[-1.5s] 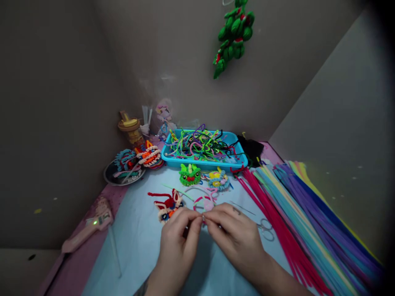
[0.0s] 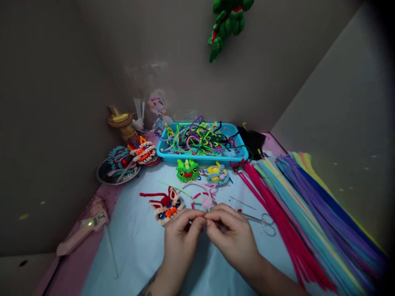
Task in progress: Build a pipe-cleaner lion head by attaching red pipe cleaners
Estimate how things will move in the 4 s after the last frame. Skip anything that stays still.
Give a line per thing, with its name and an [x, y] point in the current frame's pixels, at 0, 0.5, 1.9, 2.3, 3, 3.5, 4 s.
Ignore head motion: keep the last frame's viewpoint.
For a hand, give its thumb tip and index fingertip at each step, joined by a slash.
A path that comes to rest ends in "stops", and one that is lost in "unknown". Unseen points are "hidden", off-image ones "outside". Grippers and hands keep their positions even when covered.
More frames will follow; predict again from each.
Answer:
small gold metal ring fitting: [205, 217] [200, 215] [203, 217] [197, 223] [202, 220] stops
left hand: [202, 217]/[206, 219] [195, 211]/[203, 212] [199, 220]/[204, 219] [196, 223]/[199, 226] [196, 222]/[203, 223] [202, 216]/[204, 223] [205, 219]/[203, 229]
right hand: [212, 219]/[204, 224] [208, 216]/[200, 220] [207, 218]/[203, 225] [202, 225]/[197, 231] [209, 221]/[204, 225] [211, 221]/[206, 220] [212, 224]/[204, 228]

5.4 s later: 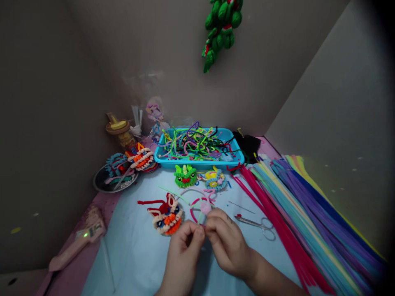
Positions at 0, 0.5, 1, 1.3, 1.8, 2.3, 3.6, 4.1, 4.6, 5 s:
small gold metal ring fitting: [203, 227] [205, 229] [197, 220] [202, 223] [202, 222] [203, 224] [193, 219] [195, 216] [202, 219] [203, 219]
left hand: [205, 227]/[204, 241] [205, 233]/[208, 246] [194, 213]/[194, 228] [201, 220]/[200, 226] [202, 221]/[204, 233] [201, 223]/[205, 232] [196, 217]/[197, 224] [198, 215]/[202, 223] [204, 218]/[204, 237] [204, 220]/[206, 229]
right hand: [213, 230]/[208, 238] [211, 228]/[211, 237] [221, 231]/[219, 240] [226, 206]/[228, 211] [211, 225]/[203, 223] [210, 225]/[205, 231] [224, 203]/[220, 207] [215, 218]/[212, 219] [210, 221]/[204, 221] [211, 220]/[206, 222]

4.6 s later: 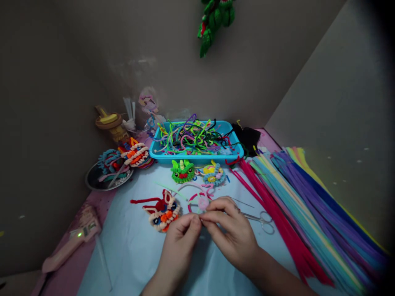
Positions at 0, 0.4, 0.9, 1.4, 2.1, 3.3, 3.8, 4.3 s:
small gold metal ring fitting: [199, 217] [201, 217] [202, 221] [196, 220] [195, 224] [170, 224] [141, 230] [108, 223]
left hand: [201, 216]/[201, 234] [202, 218]/[204, 227] [201, 218]/[201, 223] [196, 218]/[198, 219] [194, 221]/[199, 223] [172, 226]/[177, 224] [138, 230]/[150, 229] [108, 222]/[121, 224]
right hand: [208, 219]/[201, 219] [208, 218]/[204, 220] [214, 218]/[217, 219] [214, 217]/[217, 219] [211, 226]/[206, 225] [181, 231]/[165, 228] [156, 231]/[139, 230] [143, 210]/[136, 207]

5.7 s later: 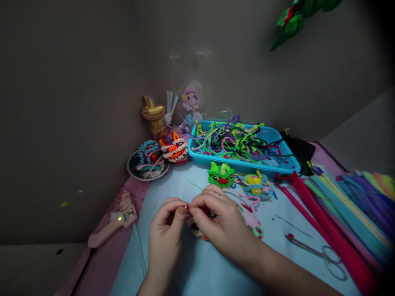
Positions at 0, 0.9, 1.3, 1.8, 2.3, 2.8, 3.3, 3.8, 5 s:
red and orange pipe-cleaner lion head: [196, 225] [198, 225] [197, 225] [197, 224] [193, 223] [191, 211] [191, 209] [191, 209] [210, 225]
small gold metal ring fitting: [186, 208] [188, 215] [189, 215] [187, 213] [187, 216] [191, 217] [192, 217] [190, 216] [210, 202]
left hand: [185, 207]/[187, 209] [187, 214]/[191, 218] [190, 214]/[193, 216] [186, 212]/[187, 217] [185, 214]/[188, 218] [189, 215]/[191, 219] [190, 215]/[193, 218] [188, 216]/[189, 219] [210, 202]/[213, 211]
right hand: [194, 206]/[193, 218] [197, 211]/[196, 223] [198, 210]/[197, 222] [197, 210]/[195, 220] [197, 212]/[196, 223] [199, 215]/[196, 225] [197, 215]/[196, 224] [198, 213]/[195, 224] [217, 196]/[214, 205]

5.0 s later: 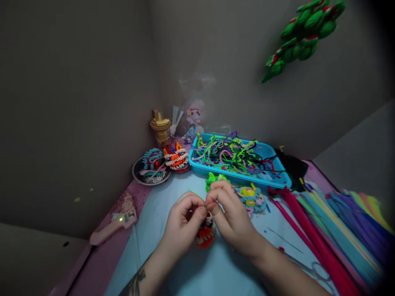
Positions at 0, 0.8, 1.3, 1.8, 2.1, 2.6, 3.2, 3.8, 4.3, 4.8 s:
red and orange pipe-cleaner lion head: [206, 231] [206, 234] [208, 218] [218, 227] [210, 229] [205, 226] [206, 228] [208, 227] [210, 228] [206, 221]
small gold metal ring fitting: [206, 206] [209, 210] [213, 218] [232, 209] [215, 210] [206, 206] [208, 208] [210, 208] [215, 215] [216, 215]
left hand: [205, 205]/[208, 214] [206, 211]/[212, 215] [205, 218]/[214, 221] [203, 225]/[212, 219] [208, 219]/[208, 205] [201, 208]/[199, 203] [206, 211]/[210, 215] [207, 208]/[212, 209] [207, 213]/[215, 211] [207, 214]/[216, 212]
right hand: [212, 201]/[208, 208] [215, 204]/[210, 210] [216, 208]/[211, 214] [227, 201]/[222, 206] [219, 201]/[215, 209] [216, 199]/[208, 195] [213, 200]/[211, 208] [217, 202]/[210, 208] [219, 205]/[210, 210] [219, 207]/[212, 211]

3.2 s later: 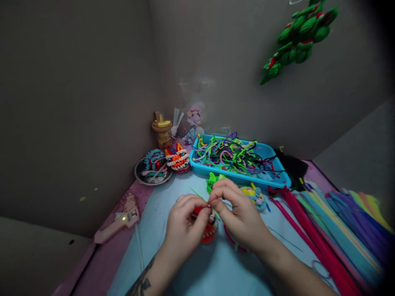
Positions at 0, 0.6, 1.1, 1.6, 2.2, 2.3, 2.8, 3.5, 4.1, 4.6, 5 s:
small gold metal ring fitting: [209, 206] [211, 206] [216, 212] [217, 213] [217, 211] [218, 211] [207, 205] hidden hidden hidden hidden
left hand: [207, 209]/[211, 213] [208, 206]/[213, 207] [208, 211]/[215, 208] [208, 212]/[217, 210] [208, 212]/[216, 210] [208, 213]/[215, 208] [204, 208]/[210, 212] [204, 204]/[206, 209] [205, 198]/[202, 204] [211, 205]/[204, 214] [207, 203]/[203, 209]
right hand: [214, 198]/[212, 206] [218, 200]/[211, 206] [219, 203]/[211, 208] [220, 205]/[213, 208] [219, 205]/[213, 208] [218, 201]/[214, 206] [208, 204]/[205, 199] [204, 207]/[202, 209] [208, 204]/[203, 201] [212, 209]/[205, 213] [210, 208]/[203, 212]

